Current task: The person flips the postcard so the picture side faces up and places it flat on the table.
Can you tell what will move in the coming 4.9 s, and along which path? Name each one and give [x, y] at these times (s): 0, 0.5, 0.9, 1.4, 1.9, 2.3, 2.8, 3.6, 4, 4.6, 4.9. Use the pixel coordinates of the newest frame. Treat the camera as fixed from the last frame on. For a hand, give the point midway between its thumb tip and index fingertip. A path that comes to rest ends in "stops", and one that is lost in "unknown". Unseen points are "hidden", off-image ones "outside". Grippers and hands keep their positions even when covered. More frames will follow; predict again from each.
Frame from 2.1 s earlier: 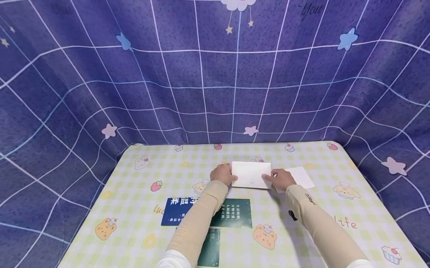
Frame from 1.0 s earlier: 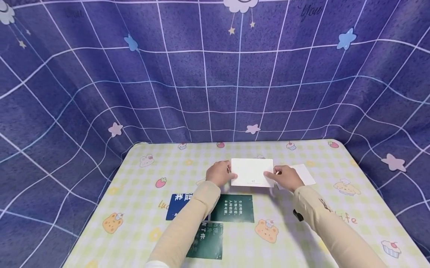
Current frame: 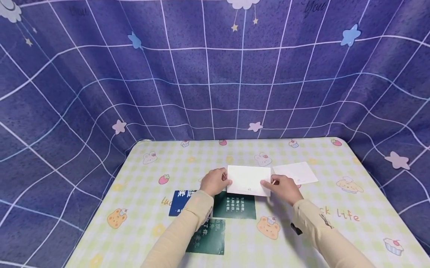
right hand: [262, 185] [263, 188] [264, 183] [271, 183] [263, 185] [263, 184] [265, 186] [266, 183] [265, 183] [261, 183] [260, 181]

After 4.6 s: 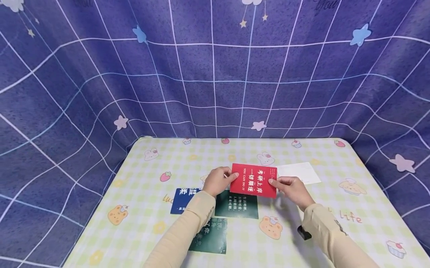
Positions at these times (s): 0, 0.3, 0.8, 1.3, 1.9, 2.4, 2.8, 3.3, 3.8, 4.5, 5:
red postcard with large white lettering and white back: [253, 180] [252, 178] [243, 173] [231, 170] [216, 167] [206, 167] [200, 170] [200, 173] stops
left hand: [230, 178] [229, 177] [220, 174] [209, 171] [194, 168] [186, 168] [179, 171] [180, 174] [180, 175] [178, 176] [182, 173]
right hand: [265, 183] [264, 180] [254, 175] [243, 172] [227, 167] [217, 169] [210, 172] [210, 176] [211, 175] [208, 176] [212, 177]

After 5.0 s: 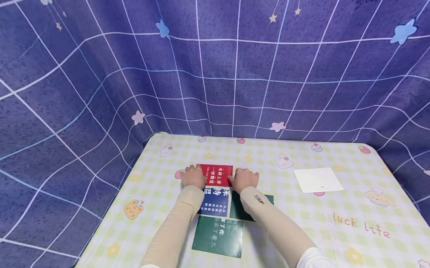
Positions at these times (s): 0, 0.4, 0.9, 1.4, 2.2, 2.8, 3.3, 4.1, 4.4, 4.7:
red postcard with small white lettering and white back: [318, 179] [318, 179] [318, 179] [318, 179] [318, 179] [316, 180] [311, 180] [312, 185] stops
left hand: [197, 171] [208, 168] [224, 166] [240, 165] [265, 171] [285, 176] [292, 179] [293, 183] stops
right hand: [228, 178] [234, 176] [249, 172] [264, 171] [294, 175] [315, 177] [323, 178] [324, 181] stops

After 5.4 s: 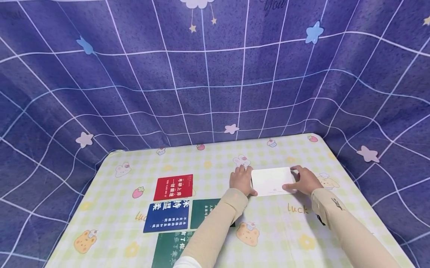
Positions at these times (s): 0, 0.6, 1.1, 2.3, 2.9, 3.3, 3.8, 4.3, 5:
red postcard with small white lettering and white back: [272, 181] [273, 182] [273, 181] [255, 175] [237, 176] [230, 177] [224, 177] stops
left hand: [250, 182] [249, 182] [250, 185] [230, 178] [213, 178] [207, 179] [201, 178] stops
right hand: [282, 178] [285, 185] [285, 184] [269, 177] [252, 177] [244, 178] [248, 171] [238, 180] [238, 183]

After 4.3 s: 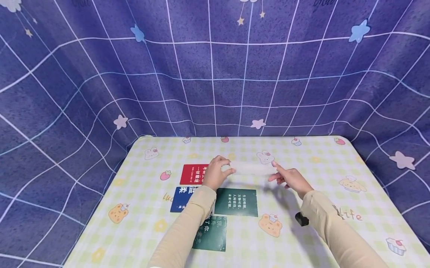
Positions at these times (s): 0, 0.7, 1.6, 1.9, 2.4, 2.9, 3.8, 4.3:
red postcard with small white lettering and white back: [253, 170] [253, 171] [250, 168] [246, 168] [240, 171] [239, 174] stops
left hand: [230, 169] [227, 171] [228, 167] [225, 168] [220, 172] stops
right hand: [266, 172] [266, 176] [262, 172] [257, 172] [253, 176] stops

